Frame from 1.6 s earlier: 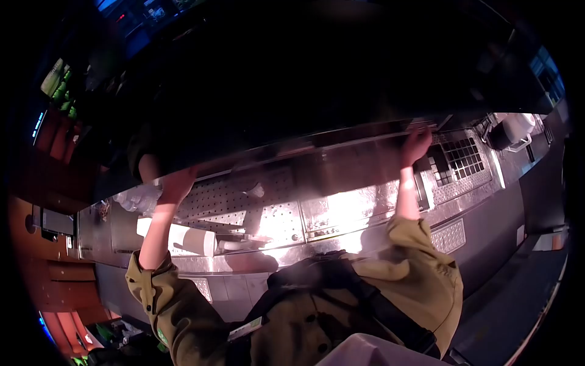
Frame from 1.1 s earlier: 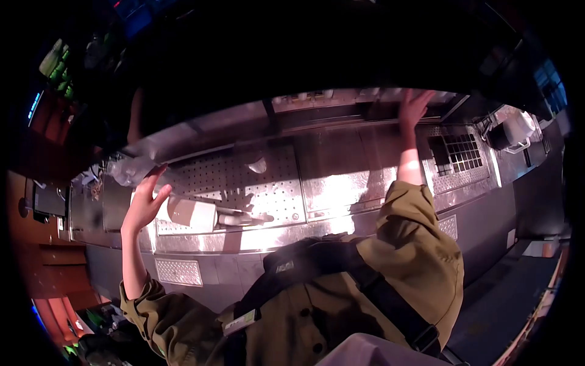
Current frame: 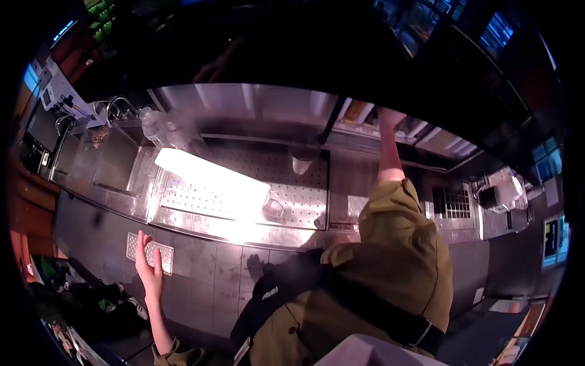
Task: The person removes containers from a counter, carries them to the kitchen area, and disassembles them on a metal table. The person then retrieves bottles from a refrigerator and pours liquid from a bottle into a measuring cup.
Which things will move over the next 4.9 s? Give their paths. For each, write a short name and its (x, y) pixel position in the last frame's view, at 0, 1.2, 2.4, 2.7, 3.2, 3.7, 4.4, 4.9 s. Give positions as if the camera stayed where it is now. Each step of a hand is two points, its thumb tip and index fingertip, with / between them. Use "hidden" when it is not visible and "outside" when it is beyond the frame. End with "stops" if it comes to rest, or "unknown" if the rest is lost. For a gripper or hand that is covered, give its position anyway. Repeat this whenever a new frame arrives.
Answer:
clear dispenser container with dark purple residue: (224, 192) (224, 192) (224, 192) (224, 192) (224, 192) (224, 192) (236, 213) (242, 219)
clear dispenser container with red residue: (388, 119) (369, 229) (240, 193) (240, 193) (240, 193) (240, 193) (240, 180) (243, 187)
long white lid: (212, 178) (212, 178) (212, 178) (212, 178) (212, 178) (212, 178) (235, 202) (238, 203)
long white lid with red-stained stirrer: hidden (397, 223) (232, 184) (232, 184) (232, 184) (232, 184) (239, 172) (238, 175)
translucent sliding cabinet door: (292, 110) (292, 110) (280, 107) (299, 101) (364, 112) (367, 127) stops
left hand: (157, 248)/(141, 229) (219, 199)/(232, 166) (226, 183)/(219, 163) (224, 183)/(216, 163) (225, 184)/(218, 163) (139, 188)/(154, 176) (181, 189)/(186, 185) (188, 193)/(197, 192)
right hand: (383, 95)/(396, 90) (416, 269)/(406, 275) (267, 108)/(258, 94) (283, 103)/(273, 84) (409, 129)/(409, 112) (299, 245)/(304, 203) (298, 225)/(305, 204) (297, 200)/(303, 192)

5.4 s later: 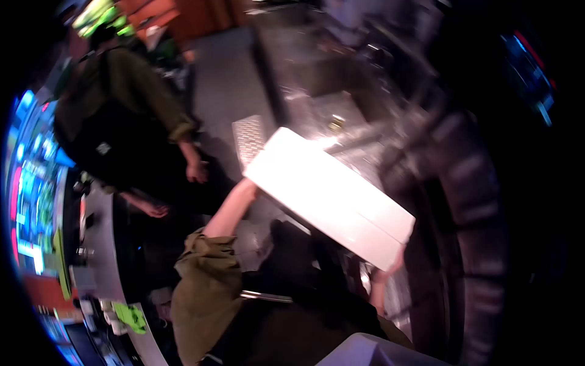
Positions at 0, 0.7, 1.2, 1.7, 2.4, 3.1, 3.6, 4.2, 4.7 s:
clear dispenser container with dark purple residue: (315, 224) (227, 73) (209, 34) (207, 11) outside outside outside outside outside
clear dispenser container with red residue: (340, 192) (233, 55) (209, 25) (210, 6) outside outside outside outside outside
long white lid: (324, 212) (228, 63) (208, 29) (208, 9) outside outside outside outside outside
long white lid with red-stained stirrer: (344, 183) (229, 48) (206, 21) (209, 5) outside outside outside outside outside
left hand: (281, 148)/(293, 152) (202, 76)/(212, 73) (189, 39)/(196, 39) (197, 19)/(201, 21) (196, 4)/(199, 5) outside outside outside outside
right hand: (385, 255)/(396, 242) (287, 57)/(290, 55) (244, 20)/(245, 22) (231, 3)/(234, 3) outside outside outside outside outside

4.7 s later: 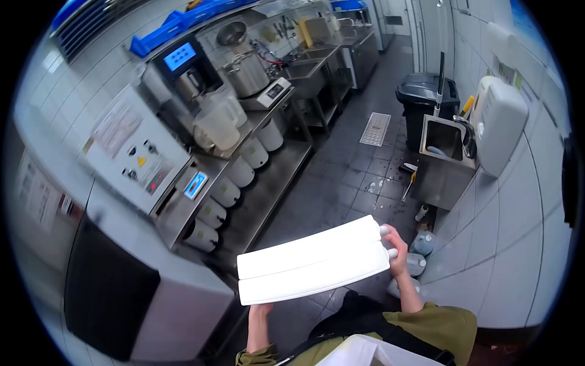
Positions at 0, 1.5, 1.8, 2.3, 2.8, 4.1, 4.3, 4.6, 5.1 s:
clear dispenser container with dark purple residue: (318, 288) (337, 50) (344, 41) (344, 32) stops
clear dispenser container with red residue: (310, 253) (336, 41) (345, 34) (340, 26) stops
long white lid: (315, 277) (342, 52) (349, 43) (344, 34) (337, 38) (336, 25) (330, 20) (334, 28) (346, 41)
long white lid with red-stained stirrer: (309, 248) (340, 43) (347, 35) (342, 28) (334, 33) (334, 26) stops
left hand: (260, 275)/(267, 268) (326, 50)/(330, 53) (337, 43)/(340, 46) (332, 34)/(332, 36) (326, 38)/(327, 40) (343, 21)/(341, 20) (335, 14)/(333, 13) (336, 19)/(334, 20) (353, 36)/(351, 37)
right hand: (377, 250)/(380, 242) (362, 48)/(363, 49) (364, 37)/(365, 38) (356, 28)/(356, 28) (346, 31)/(346, 30) (348, 30)/(348, 30) (348, 31)/(349, 31) (350, 30)/(347, 30) (341, 31)/(341, 32)

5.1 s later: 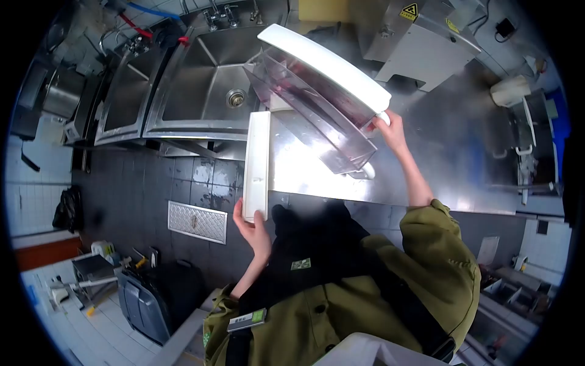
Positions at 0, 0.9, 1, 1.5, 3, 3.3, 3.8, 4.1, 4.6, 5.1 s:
clear dispenser container with red residue: (320, 91) (398, 113) (399, 113) (400, 107) (418, 105) (418, 105) (418, 105) hidden hidden hidden
long white lid: (257, 167) (290, 158) (290, 158) (290, 158) (290, 158) (290, 158) (290, 158) hidden hidden hidden
long white lid with red-stained stirrer: (326, 66) (413, 100) (413, 99) (410, 8) (411, 163) (415, 167) (421, 172) (421, 172) hidden hidden
left hand: (257, 212)/(241, 201) (448, 153)/(451, 136) (450, 151)/(450, 135) (512, 39)/(488, 19) (376, 191)/(380, 194) (388, 212)/(390, 213) (489, 264)/(487, 266) (500, 257)/(498, 259) (524, 267)/(523, 267) (545, 234)/(545, 232)
right hand: (373, 120)/(373, 119) (424, 159)/(424, 153) (429, 157)/(429, 149) (434, 142)/(431, 148) (435, 183)/(434, 181) (435, 188)/(436, 186) (478, 275)/(475, 273) (493, 264)/(491, 262) (467, 289)/(467, 289) (550, 235)/(550, 234)

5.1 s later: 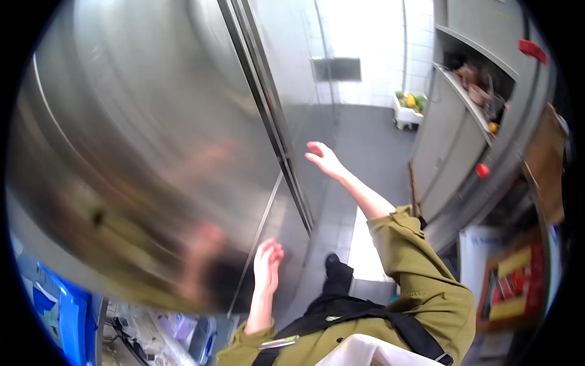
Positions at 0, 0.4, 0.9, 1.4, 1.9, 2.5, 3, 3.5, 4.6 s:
stainless steel refrigerator door, right-hinged: (288, 73) (290, 51) (356, 42) (333, 45) stops
stainless steel refrigerator door, left-hinged: (155, 137) (155, 137) (155, 137) (155, 137) (155, 137) (215, 167) outside stops
dark square juice bottle with white and pink label: hidden hidden (232, 44) (213, 48) (296, 47) (331, 109) (322, 146) (346, 157) (406, 185)
dark round juice bottle with green label: hidden hidden hidden hidden hidden hidden (190, 64) (132, 120) (352, 127)
white bottle cap: hidden hidden hidden hidden hidden hidden (174, 33) (106, 82) (348, 108)
left hand: (273, 247)/(273, 240) (278, 108)/(274, 103) (271, 62)/(264, 57) (217, 53)/(203, 54) (304, 56)/(284, 54) (337, 109)/(323, 123) (330, 140)/(317, 165) (353, 151)/(340, 178) (430, 187)/(409, 198)
right hand: (307, 155)/(308, 145) (292, 112)/(292, 103) (422, 80)/(425, 80) (349, 58)/(347, 54) (303, 69)/(300, 67) (285, 90)/(279, 91) (221, 89)/(199, 76) (141, 136)/(141, 114) (368, 138)/(350, 140)

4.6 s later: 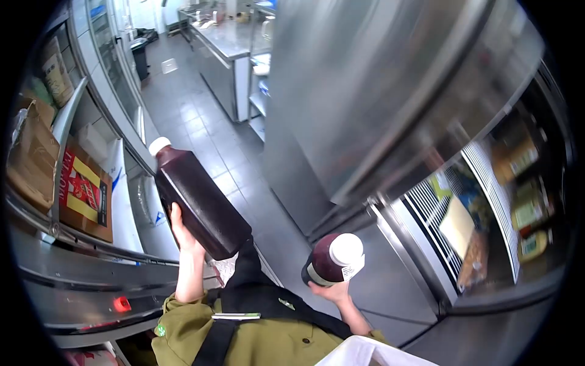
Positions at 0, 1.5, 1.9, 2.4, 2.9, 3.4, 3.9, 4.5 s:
dark square juice bottle with white and pink label: (201, 201) (174, 39) (210, 20) (218, 18) stops
dark round juice bottle with green label: (329, 261) (211, 26) (214, 19) (205, 14) (178, 20) (177, 13) (176, 9) (176, 16)
white bottle cap: (346, 249) (215, 12) (217, 8) (205, 6) (182, 10) (178, 6) hidden hidden
left hand: (171, 203)/(193, 192) (176, 40)/(169, 41) (211, 21)/(207, 19) (199, 18)/(201, 17) (178, 22)/(180, 25) (177, 22)/(179, 19) stops
right hand: (308, 288)/(323, 261) (208, 33)/(217, 31) (209, 27)/(219, 25) (201, 21)/(209, 19) (184, 17)/(187, 20) (182, 12)/(184, 12) (179, 10)/(181, 8) (177, 10)/(178, 9)

